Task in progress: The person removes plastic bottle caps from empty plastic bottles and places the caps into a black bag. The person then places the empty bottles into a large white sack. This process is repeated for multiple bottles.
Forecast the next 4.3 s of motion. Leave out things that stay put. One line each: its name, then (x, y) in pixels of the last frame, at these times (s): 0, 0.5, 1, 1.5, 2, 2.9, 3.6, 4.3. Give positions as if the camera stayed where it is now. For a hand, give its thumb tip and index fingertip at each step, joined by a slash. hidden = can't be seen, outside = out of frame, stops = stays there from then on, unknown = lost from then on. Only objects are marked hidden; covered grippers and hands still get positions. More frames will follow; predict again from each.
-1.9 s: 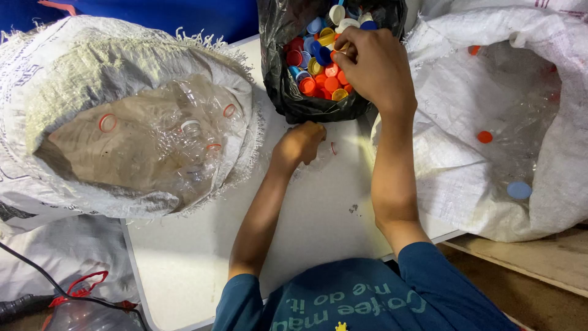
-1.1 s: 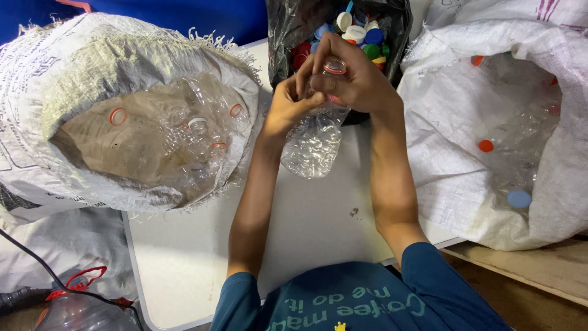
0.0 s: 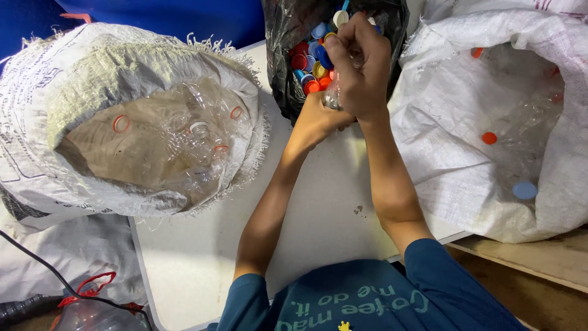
clear plastic bottle: (338, 90) (340, 106) (348, 130) (349, 110) (350, 99) (353, 115) (355, 128) (349, 111)
left hand: (353, 113)/(348, 112) (335, 138)/(337, 137) (336, 163)/(337, 158) (319, 149)/(344, 132) (339, 124)/(338, 106) (341, 103)/(353, 152) (326, 148)/(349, 160) (357, 135)/(350, 128)
right hand: (330, 40)/(342, 53) (368, 73)/(331, 69) (351, 126)/(353, 119) (367, 83)/(356, 88) (361, 52)/(364, 79) (412, 82)/(367, 70) (427, 60)/(394, 99) (389, 25)/(386, 70)

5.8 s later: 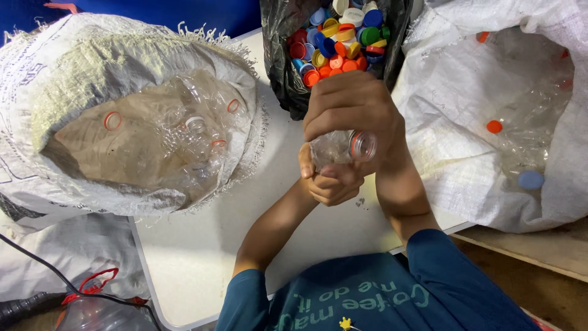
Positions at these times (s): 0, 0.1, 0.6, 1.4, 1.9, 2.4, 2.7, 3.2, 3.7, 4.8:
clear plastic bottle: (338, 147) (339, 149) (349, 133) (314, 137) (311, 153) (276, 99) (268, 76) (251, 108) (105, 146) hidden
frayed white woven sack: (129, 118) (129, 118) (129, 118) (129, 118) (129, 118) (129, 118) (129, 118) (129, 118) (66, 165) (92, 152)
left hand: (302, 178)/(315, 182) (305, 175)/(341, 178) (339, 145)/(356, 132) (289, 171)/(298, 171) (298, 172)/(314, 155) (300, 113)/(292, 110) (282, 82)/(280, 75) (268, 119)/(244, 96) (64, 187)/(19, 185) (11, 204)/outside
right hand: (320, 167)/(312, 135) (317, 160)/(318, 134) (323, 124)/(345, 117) (329, 142)/(301, 114) (313, 172)/(304, 133) (268, 115)/(271, 86) (264, 72)/(272, 53) (262, 120)/(244, 82) (165, 167)/(142, 148) (64, 194)/(24, 175)

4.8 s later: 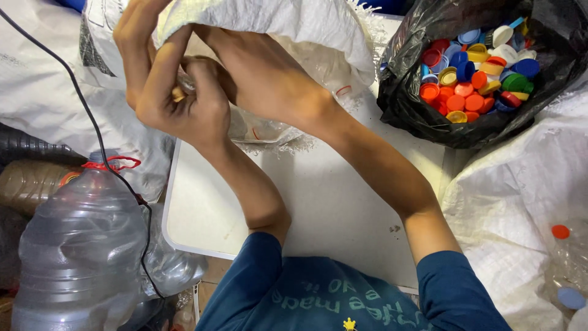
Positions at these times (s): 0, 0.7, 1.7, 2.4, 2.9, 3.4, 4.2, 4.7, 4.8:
frayed white woven sack: (239, 51) (293, 58) stops
left hand: (193, 56)/(188, 24) (524, 165)/(547, 124) (534, 211)/(585, 185) (554, 197)/(572, 153) (517, 165)/(584, 139) (559, 202)/(559, 160) (498, 203)/(493, 221) (497, 201)/(499, 215) (522, 214)/(535, 208)
right hand: (215, 73)/(197, 37) (522, 159)/(537, 142) unknown

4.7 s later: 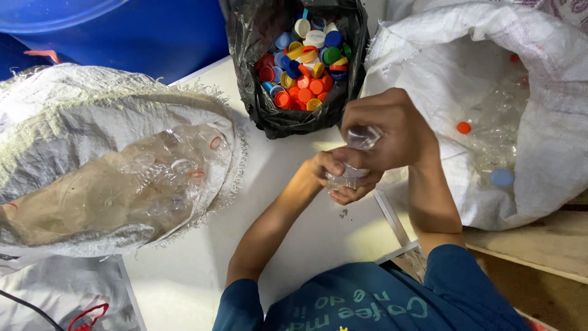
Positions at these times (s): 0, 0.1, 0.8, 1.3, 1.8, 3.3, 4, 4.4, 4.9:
clear plastic bottle: (354, 158) (361, 142) (351, 89) (341, 118) (339, 114) (362, 130) (354, 108) (345, 88) (343, 88)
red bottle cap: hidden (398, 115) hidden hidden (381, 74) (403, 88) (394, 68) (409, 42) (410, 52)
left hand: (329, 166)/(344, 171) (350, 164)/(367, 145) (357, 111)/(332, 74) (343, 119)/(342, 98) (329, 101)/(335, 77) (369, 175)/(363, 142) (365, 150)/(335, 95) (343, 123)/(313, 80) (337, 118)/(311, 79)
right hand: (340, 145)/(351, 139) (348, 140)/(362, 128) (366, 44)/(373, 62) (369, 70)/(383, 86) (354, 88)/(345, 86) (400, 106)/(395, 113) (387, 71)/(377, 71) (407, 48)/(405, 38) (398, 59)/(407, 42)

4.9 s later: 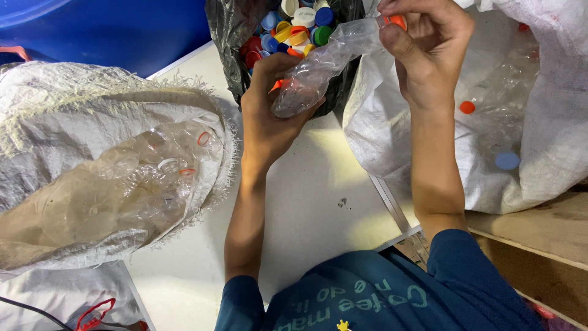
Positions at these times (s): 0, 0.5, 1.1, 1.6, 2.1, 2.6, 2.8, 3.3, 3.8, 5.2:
clear plastic bottle: (326, 64) (323, 65) (302, 76) (311, 134) (302, 151) (298, 146) (298, 146) (298, 146) (305, 143) (258, 87)
red bottle cap: (396, 22) (390, 27) (360, 40) (351, 40) (332, 55) (311, 61) (321, 37) hidden hidden hidden
left hand: (324, 98)/(294, 58) (324, 99)/(296, 55) (313, 89)/(291, 61) (310, 144)/(304, 118) (309, 155)/(317, 131) (298, 80)/(292, 61) (291, 82)/(288, 64) (297, 109)/(299, 98) (307, 135)/(317, 124) (270, 83)/(230, 60)
right hand: (383, 31)/(393, 12) (374, 40)/(387, 16) (345, 59)/(354, 43) (343, 52)/(348, 33) (332, 67)/(329, 43) (308, 72)/(307, 54) (314, 50)/(317, 37) (321, 44)/(320, 39) (320, 46)/(319, 41) (306, 115)/(283, 77)

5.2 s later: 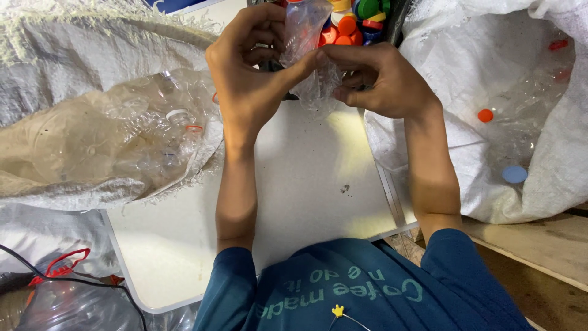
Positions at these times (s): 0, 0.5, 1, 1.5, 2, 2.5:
clear plastic bottle: (308, 51) (305, 56) (303, 56) (292, 57) (239, 63) (183, 64)
frayed white woven sack: (110, 106) (110, 106) (110, 106) (110, 106) (110, 106) (83, 107)
left hand: (320, 50)/(285, 14) (306, 58)/(281, 16) (301, 56)/(279, 13) (294, 59)/(264, 11) (113, 85)/(83, 88) (39, 150)/(14, 156)
right hand: (338, 97)/(325, 51) (337, 100)/(324, 57) (333, 89)/(317, 61) (330, 82)/(312, 56) (285, 81)/(271, 49) (232, 81)/(215, 44)

